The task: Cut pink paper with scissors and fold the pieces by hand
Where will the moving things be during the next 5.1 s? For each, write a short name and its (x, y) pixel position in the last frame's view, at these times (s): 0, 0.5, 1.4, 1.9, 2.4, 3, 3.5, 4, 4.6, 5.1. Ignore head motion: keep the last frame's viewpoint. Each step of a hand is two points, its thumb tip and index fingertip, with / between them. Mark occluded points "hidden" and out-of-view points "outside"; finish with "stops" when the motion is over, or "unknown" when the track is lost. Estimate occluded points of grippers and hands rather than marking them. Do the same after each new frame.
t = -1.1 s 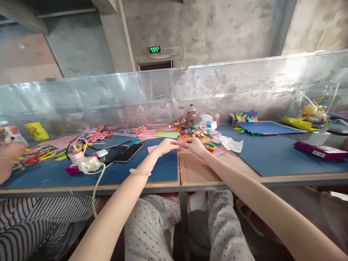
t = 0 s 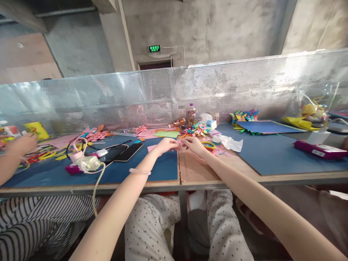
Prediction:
left hand: (182, 145)/(182, 146) (180, 145)/(181, 146) (179, 143)/(180, 146) (177, 139)/(179, 141) (177, 139)/(179, 142) (181, 142)/(180, 143) stops

